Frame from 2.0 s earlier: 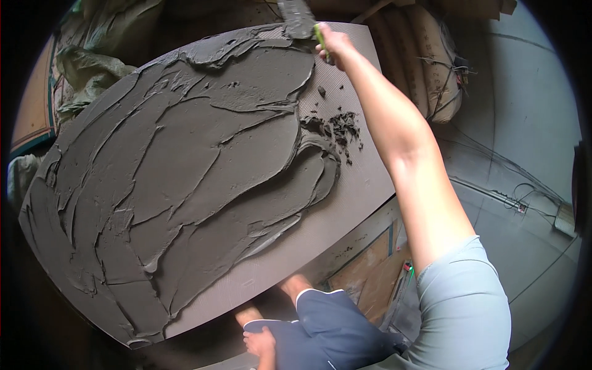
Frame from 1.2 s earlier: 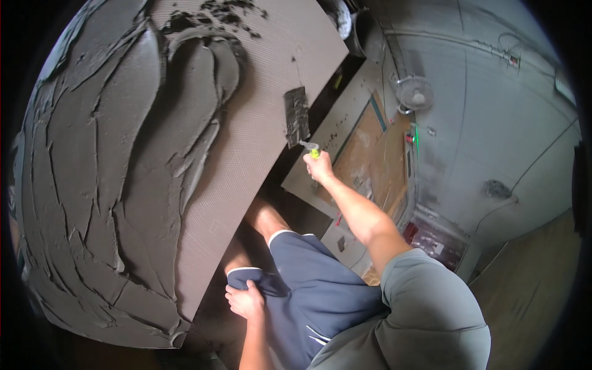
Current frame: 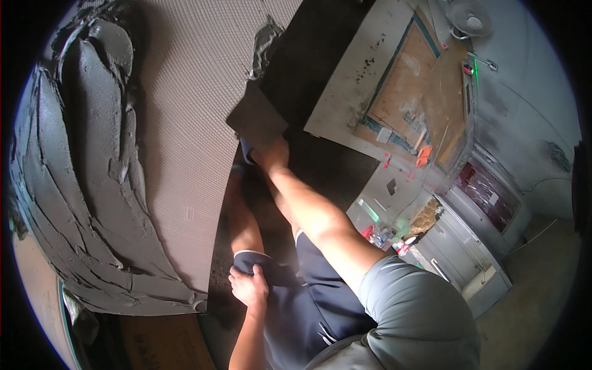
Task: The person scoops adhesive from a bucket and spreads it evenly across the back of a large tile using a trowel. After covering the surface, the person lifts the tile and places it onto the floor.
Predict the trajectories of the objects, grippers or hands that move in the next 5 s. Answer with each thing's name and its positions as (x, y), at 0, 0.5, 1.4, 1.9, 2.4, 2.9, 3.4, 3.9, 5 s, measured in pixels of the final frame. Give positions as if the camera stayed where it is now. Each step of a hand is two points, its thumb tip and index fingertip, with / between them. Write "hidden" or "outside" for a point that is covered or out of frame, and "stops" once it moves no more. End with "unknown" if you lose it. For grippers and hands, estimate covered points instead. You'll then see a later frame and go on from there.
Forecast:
metal trowel with yellow-green handle: (258, 124) (302, 28) (255, 103) (308, 137) (120, 181) outside (122, 199) outside (70, 177)
left hand: (256, 266)/(235, 270) (254, 264)/(233, 267) (253, 265)/(232, 268) (260, 262)/(238, 266) (263, 254)/(245, 262) (257, 256)/(241, 263) (252, 256)/(236, 263) (254, 256)/(235, 263) (246, 252)/(233, 260)
right hand: (256, 145)/(263, 133) (299, 45)/(289, 52) (274, 107)/(271, 94) (304, 143)/(301, 133) (152, 216)/(163, 189) (164, 27)/(192, 25) (133, 208)/(152, 192) outside (86, 185)/(92, 153)

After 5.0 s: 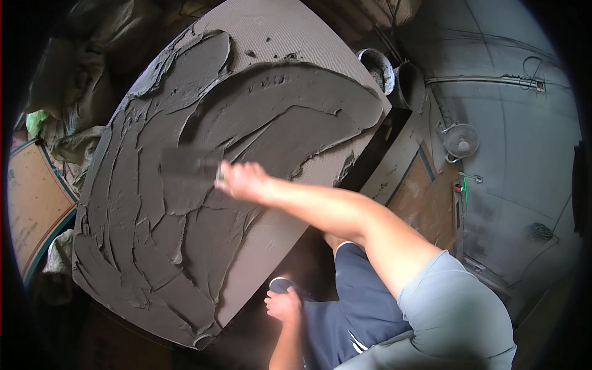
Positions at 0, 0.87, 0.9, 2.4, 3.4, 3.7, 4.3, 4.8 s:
metal trowel with yellow-green handle: (200, 167) (378, 135) (379, 136) (262, 16) (359, 116) (314, 53) (175, 119) (238, 34)
left hand: (289, 289)/(273, 296) (297, 280)/(280, 288) (296, 280)/(279, 288) (321, 273)/(306, 286) (321, 275)/(307, 288) (321, 276)/(306, 288) (324, 274)/(308, 288) (326, 271)/(309, 287)
right hand: (217, 183)/(229, 168) (379, 142)/(372, 153) (383, 145)/(375, 155) (267, 24)/(280, 27) (363, 126)/(359, 139) (314, 61)/(309, 78) (189, 123)/(202, 124) (247, 44)/(258, 51)

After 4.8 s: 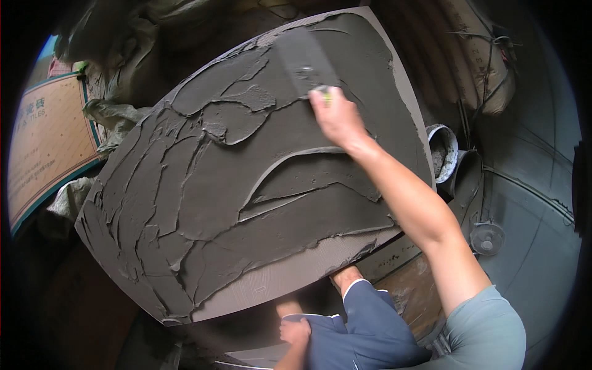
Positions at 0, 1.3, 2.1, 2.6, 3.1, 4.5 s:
metal trowel with yellow-green handle: (309, 71) (184, 101) (217, 152) (300, 72) (376, 57) (363, 32)
right hand: (315, 92)/(326, 100) (190, 123)/(208, 116) (225, 183)/(237, 168) (306, 100)/(318, 100) (374, 70)/(373, 83) (364, 29)/(357, 42)

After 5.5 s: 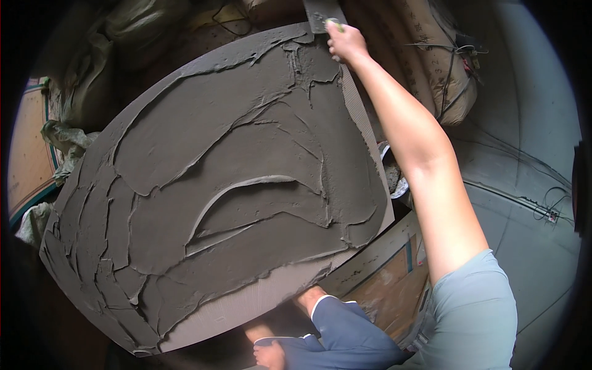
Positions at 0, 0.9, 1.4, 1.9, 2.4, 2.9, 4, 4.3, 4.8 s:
metal trowel with yellow-green handle: (327, 18) (143, 257) (198, 183) (142, 316) (142, 350) (174, 317) (368, 235) (370, 244) (361, 225)
left hand: (274, 339)/(253, 347) (275, 345)/(257, 350) (261, 349)/(247, 353) (253, 352)/(241, 353) (257, 352)/(249, 348) (252, 360)/(245, 358) (255, 352)/(237, 356) (276, 342)/(254, 340) (270, 341)/(249, 336)
right hand: (323, 25)/(325, 36) (164, 265)/(176, 261) (211, 204)/(229, 200) (156, 324)/(170, 319) (161, 367)/(161, 358) (184, 340)/(191, 335) (363, 251)/(356, 256) (366, 261)/(356, 266) (365, 257)/(354, 258)

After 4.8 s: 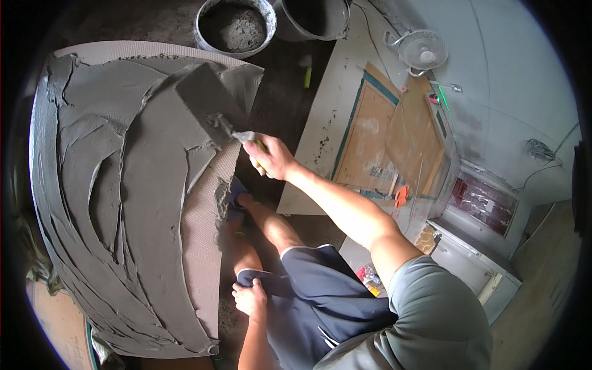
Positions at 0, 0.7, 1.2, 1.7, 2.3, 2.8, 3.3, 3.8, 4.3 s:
metal trowel with yellow-green handle: (216, 115) (254, 140) (177, 112) (155, 142) (241, 92) (163, 94) (125, 186) (119, 71) (241, 115)
left hand: (256, 280)/(237, 286) (252, 279)/(233, 285) (252, 281)/(235, 287) (248, 282)/(232, 288) (252, 280)/(234, 286) (256, 278)/(238, 284) (255, 278)/(238, 284) (255, 272)/(242, 279) (259, 265)/(244, 275)
right hand: (248, 144)/(248, 150) (268, 167)/(259, 178) (178, 132)/(175, 155) (169, 162)/(189, 159) (274, 95)/(285, 112) (183, 93)/(200, 111) (136, 194)/(157, 178) (132, 79)/(158, 70) (255, 139)/(266, 145)

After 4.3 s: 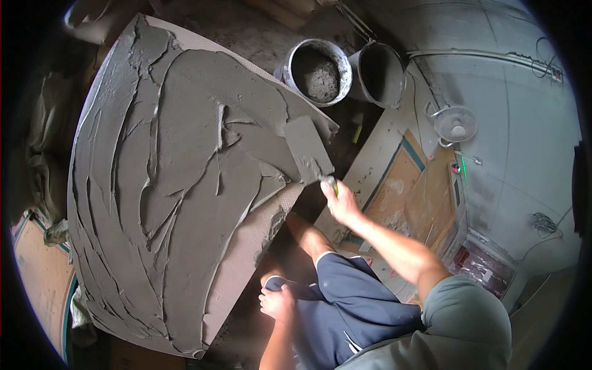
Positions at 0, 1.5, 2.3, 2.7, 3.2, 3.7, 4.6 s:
metal trowel with yellow-green handle: (311, 159) (153, 76) (174, 57) (174, 159) (154, 36) (247, 187) (227, 268)
left hand: (283, 286)/(265, 292) (289, 286)/(273, 296) (299, 283)/(278, 294) (302, 284)/(281, 294) (310, 284)/(290, 296) (310, 287)/(293, 300) (288, 309)/(280, 315)
right hand: (320, 183)/(323, 189) (140, 85)/(135, 119) (184, 64)/(210, 73) (195, 160)/(217, 153) (155, 29)/(183, 35) (270, 179)/(277, 160) (247, 282)/(260, 268)

